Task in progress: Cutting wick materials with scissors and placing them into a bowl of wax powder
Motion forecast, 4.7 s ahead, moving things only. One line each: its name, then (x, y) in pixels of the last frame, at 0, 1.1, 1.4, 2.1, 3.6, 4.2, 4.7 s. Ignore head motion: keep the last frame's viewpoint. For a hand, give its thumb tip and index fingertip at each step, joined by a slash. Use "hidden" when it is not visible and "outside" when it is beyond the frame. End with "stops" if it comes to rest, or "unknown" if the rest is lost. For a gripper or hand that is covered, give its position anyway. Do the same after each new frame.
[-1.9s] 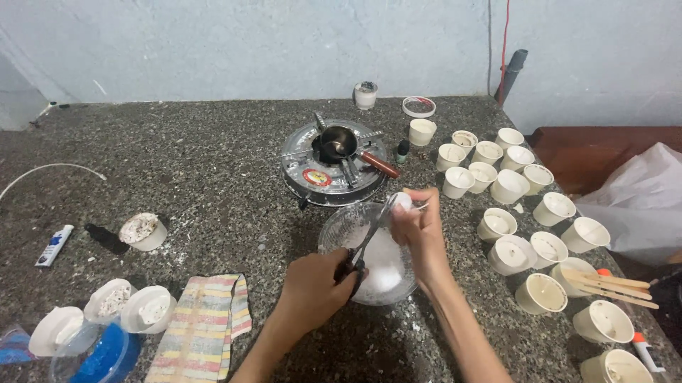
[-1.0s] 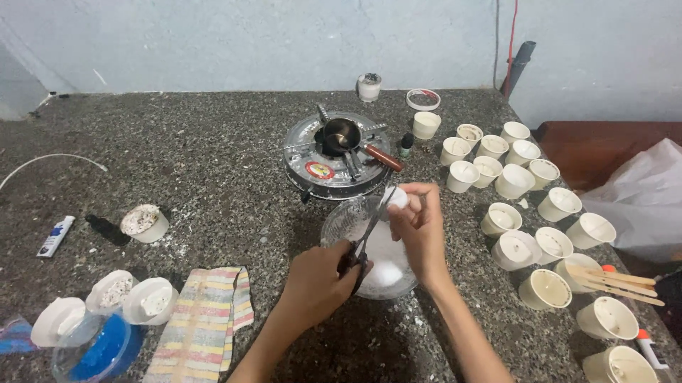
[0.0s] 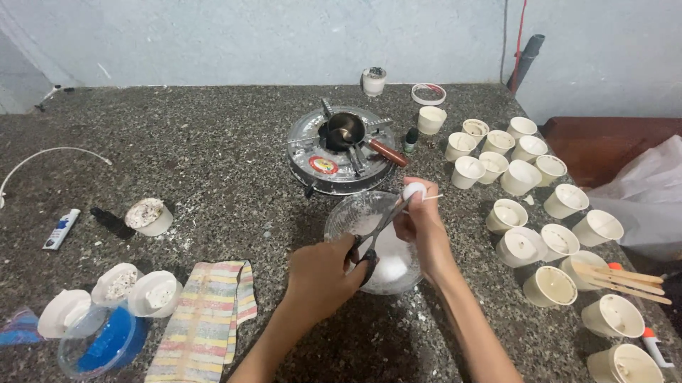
black-handled scissors: (375, 233) (371, 235) (368, 237) (366, 229) stops
small white candle with wick: (415, 193) (406, 200) (408, 197) (399, 196) (409, 191) stops
left hand: (368, 262)/(351, 262) (367, 264)/(348, 264) (377, 257)/(358, 277) (357, 259)/(350, 250) (354, 257)/(347, 255) (352, 255)/(344, 248) (353, 256)/(346, 249)
right hand: (418, 192)/(404, 188) (416, 189)/(410, 203) (419, 187)/(404, 192) (410, 194)/(393, 189) (407, 193)/(409, 179) (393, 201)/(410, 180) (417, 191)/(401, 189)

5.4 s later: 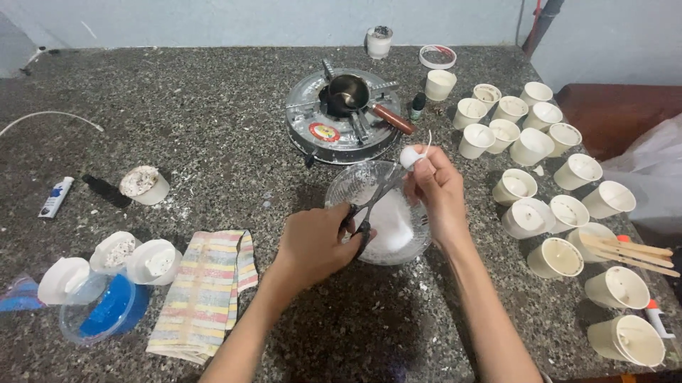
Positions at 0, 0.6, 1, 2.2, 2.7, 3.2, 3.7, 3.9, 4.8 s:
left hand: (359, 232)/(350, 229) (357, 232)/(352, 231) (362, 237)/(352, 222) (373, 232)/(346, 249) (374, 230)/(353, 256) (378, 236)/(349, 256) (366, 235)/(348, 254) (354, 232)/(363, 240) (351, 226)/(344, 213)
right hand: (424, 159)/(412, 154) (415, 161)/(410, 149) (418, 157)/(412, 152) (419, 162)/(400, 157) (402, 170)/(399, 152) (414, 167)/(401, 154) (404, 174)/(404, 151) (408, 170)/(403, 150) (394, 177)/(408, 142)

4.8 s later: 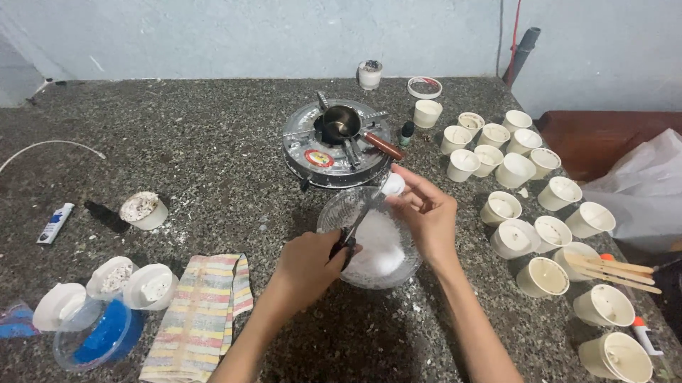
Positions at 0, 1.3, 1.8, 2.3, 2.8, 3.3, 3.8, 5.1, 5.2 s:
right hand: (386, 200)/(398, 168) (390, 199)/(392, 159) (393, 196)/(393, 159) stops

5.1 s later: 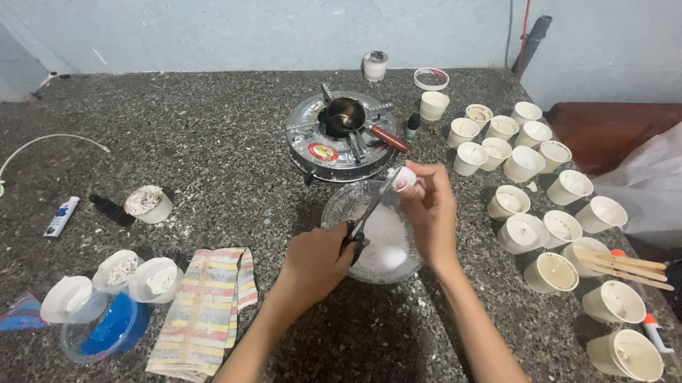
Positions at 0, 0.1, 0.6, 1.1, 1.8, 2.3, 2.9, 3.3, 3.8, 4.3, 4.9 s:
left hand: (351, 243)/(343, 233) (356, 245)/(344, 232) (354, 243)/(343, 242) (352, 243)/(346, 232) (356, 244)/(345, 230) (354, 243)/(346, 234) (353, 243)/(346, 234) (357, 244)/(351, 234) (356, 246)/(350, 240) (361, 248)/(353, 244) (358, 249)/(352, 235)

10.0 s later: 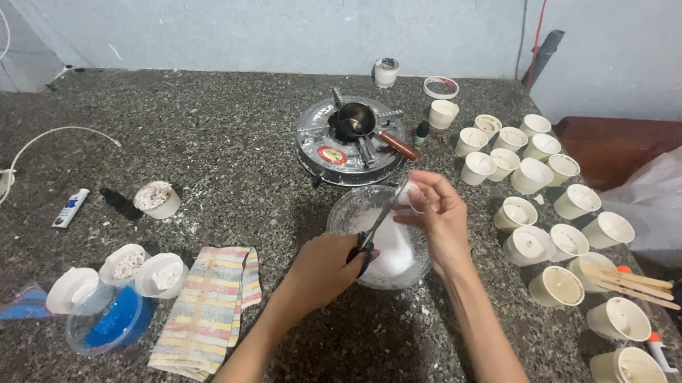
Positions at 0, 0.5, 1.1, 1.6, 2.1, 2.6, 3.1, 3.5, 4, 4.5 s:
black-handled scissors: (372, 231) (371, 228) (369, 229) (373, 227) (372, 227) (373, 225) (374, 225) (375, 218) (379, 222) (369, 204)
small white candle with wick: (407, 193) (407, 195) (405, 197) (405, 195) (399, 200) (407, 195) (411, 191) (421, 183) (423, 191) (415, 191)
left hand: (363, 252)/(358, 247) (360, 249)/(353, 240) (356, 250)/(352, 238) (360, 253)/(354, 242) (363, 256)/(347, 262) (365, 253)/(350, 257) (370, 253)/(352, 258) (375, 251)/(357, 243) (376, 241)/(381, 258) (370, 236)/(374, 236)
right hand: (411, 189)/(412, 177) (412, 189)/(411, 181) (410, 195)/(411, 184) (413, 195)/(415, 185) (409, 202)/(406, 192) (413, 201)/(411, 182) (415, 200)/(415, 176) (426, 184)/(421, 169) (432, 188)/(410, 180) (441, 179)/(399, 179)

